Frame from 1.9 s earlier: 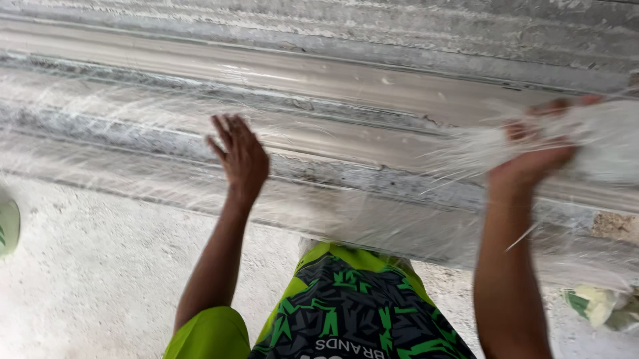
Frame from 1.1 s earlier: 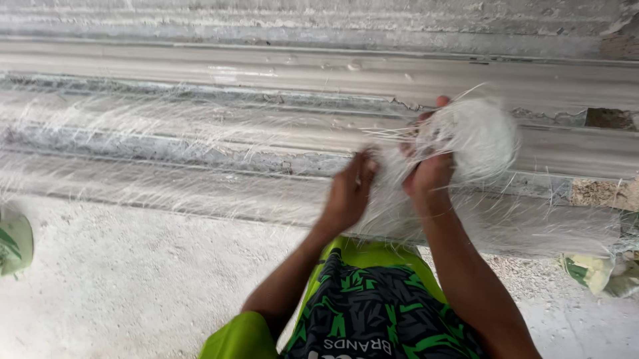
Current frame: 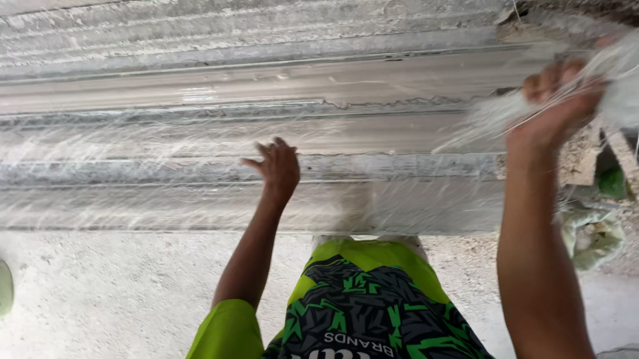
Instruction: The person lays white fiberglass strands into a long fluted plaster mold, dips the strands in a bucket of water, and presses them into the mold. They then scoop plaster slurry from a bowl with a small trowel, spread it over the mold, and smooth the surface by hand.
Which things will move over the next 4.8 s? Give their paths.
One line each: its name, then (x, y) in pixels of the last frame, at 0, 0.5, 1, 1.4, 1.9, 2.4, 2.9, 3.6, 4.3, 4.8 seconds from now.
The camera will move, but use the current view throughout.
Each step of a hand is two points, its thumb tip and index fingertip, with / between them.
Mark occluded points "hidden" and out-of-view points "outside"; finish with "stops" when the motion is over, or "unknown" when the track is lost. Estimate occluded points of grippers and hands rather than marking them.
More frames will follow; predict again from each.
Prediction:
bundle of white fiberglass strands: (564, 95) (602, 73) (595, 112) outside outside (609, 126) (610, 134) (632, 135) outside outside
left hand: (300, 140)/(290, 133) (344, 142)/(347, 143) (439, 160)/(442, 160) (385, 138)/(371, 129) (413, 139)/(413, 139) (484, 157)/(481, 163) (516, 156)/(505, 154) (543, 153)/(525, 146) (537, 152)/(523, 140) (459, 133)/(450, 135)
right hand: (599, 76)/(566, 69) (626, 61)/(593, 50) (581, 108)/(559, 89) outside/(623, 104) outside (593, 118)/(578, 121) (625, 128)/(604, 120) outside/(636, 141) outside outside

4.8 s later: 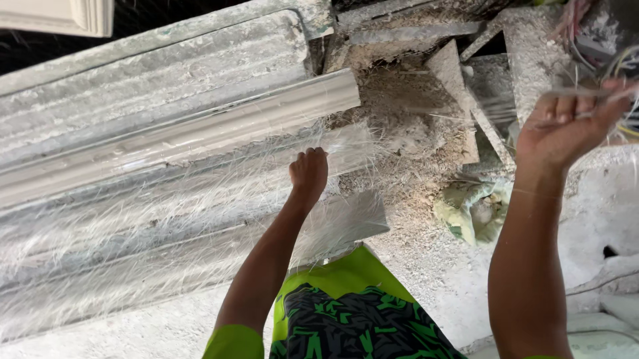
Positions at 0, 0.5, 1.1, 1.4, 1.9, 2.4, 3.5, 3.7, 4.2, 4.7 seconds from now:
bundle of white fiberglass strands: (584, 95) (485, 110) (326, 109) (201, 174) (162, 119) (24, 193) outside outside hidden hidden
left hand: (327, 154)/(322, 157) (264, 172)/(265, 166) (133, 191)/(133, 186) (96, 207)/(80, 201) (43, 222)/(41, 218) outside outside outside outside outside
right hand: (630, 97)/(596, 90) (528, 84)/(496, 107) (332, 80)/(334, 110) (194, 139)/(195, 158) (150, 78)/(150, 86) outside/(1, 164) outside outside outside outside

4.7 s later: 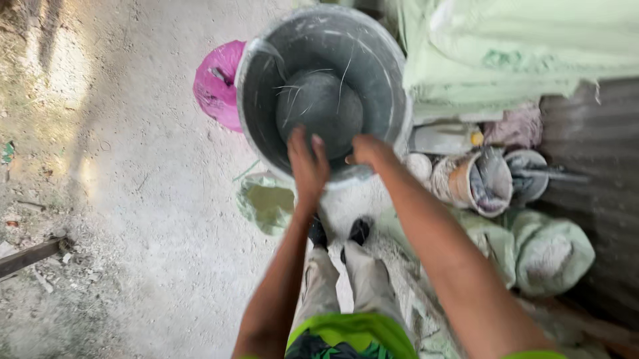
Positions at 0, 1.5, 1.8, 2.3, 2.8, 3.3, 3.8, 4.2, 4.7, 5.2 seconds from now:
thick bundle of white fiberglass strands: hidden (316, 142) (339, 104) (314, 89) (329, 108) (324, 112) (320, 122) (320, 122) (339, 114) (343, 90)
left hand: (322, 141)/(309, 128) (308, 141)/(298, 136) (335, 125)/(327, 112) (294, 123)/(296, 98) (301, 135)/(304, 109) (314, 124)/(311, 97) (313, 124)/(299, 114) (356, 135)/(329, 116) (330, 130)/(329, 123) (342, 134)/(339, 119)
right hand: (344, 164)/(352, 146) (374, 173)/(373, 167) (369, 167)/(369, 166) (366, 166)/(369, 166) (368, 167)/(370, 166) (372, 166)/(373, 166) (379, 182)/(378, 177) (390, 210)/(388, 203) (371, 182)/(372, 173) (359, 132)/(359, 121)

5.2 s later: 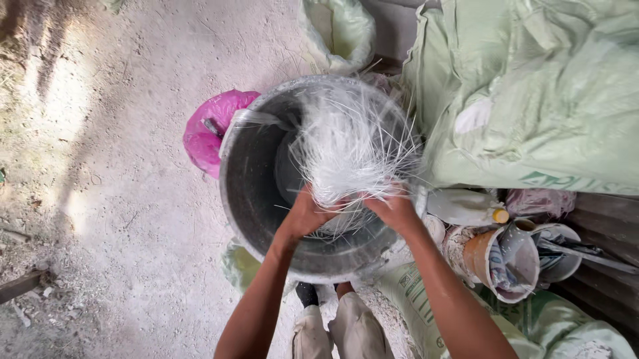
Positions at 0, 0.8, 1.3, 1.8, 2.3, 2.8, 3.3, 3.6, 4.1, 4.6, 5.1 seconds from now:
thick bundle of white fiberglass strands: (347, 155) (344, 151) (351, 151) (364, 157) (358, 165) (356, 173) (361, 175) (354, 190) (352, 192) (323, 182) (323, 170)
left hand: (343, 207)/(340, 189) (333, 199)/(328, 186) (341, 191)/(343, 180) (333, 184)/(338, 162) (342, 182)/(352, 169) (354, 202)/(355, 185) (349, 195)/(349, 175) (345, 206)/(338, 171) (342, 212)/(332, 172) (327, 213)/(318, 205) (348, 186)/(326, 157)
right hand: (364, 199)/(364, 185) (379, 188)/(379, 178) (386, 177)/(385, 168) (388, 178)/(388, 169) (387, 178)/(386, 170) (385, 183)/(390, 164) (377, 194)/(379, 183) (368, 218)/(370, 207) (369, 229)/(367, 224) (374, 244)/(372, 234) (387, 306)/(384, 289)

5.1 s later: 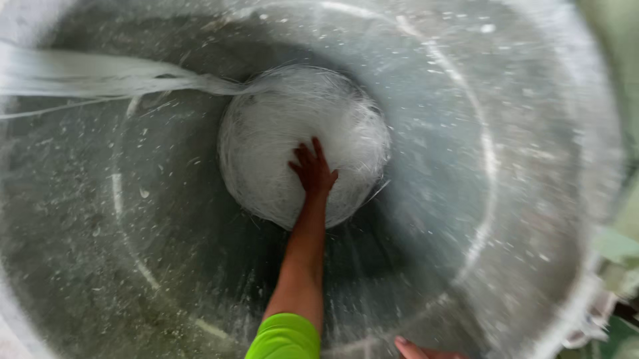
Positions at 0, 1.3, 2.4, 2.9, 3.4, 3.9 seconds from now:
thick bundle of white fiberglass strands: (305, 148) (420, 225) outside outside outside outside
right hand: outside/(399, 334) (416, 310)/(467, 236) unknown

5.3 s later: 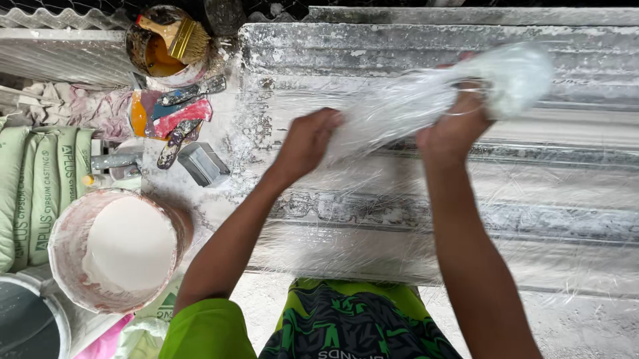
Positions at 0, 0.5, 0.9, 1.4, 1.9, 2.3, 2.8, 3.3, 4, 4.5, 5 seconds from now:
thick bundle of white fiberglass strands: (454, 92) (537, 103) (493, 91) (546, 111) (577, 106) (601, 101) outside outside outside outside outside
left hand: (331, 120)/(338, 111) (256, 108)/(245, 92) (349, 134)/(353, 132) (343, 116)/(327, 96) (369, 118)/(357, 110) (417, 135)/(417, 136) (457, 92)/(448, 93) (541, 86)/(529, 85) (412, 108)/(399, 112) (374, 107)/(367, 111) (350, 106)/(337, 107)
right hand: (501, 92)/(501, 69) (596, 95)/(595, 75) (539, 77)/(546, 72) (588, 103)/(596, 97) unknown

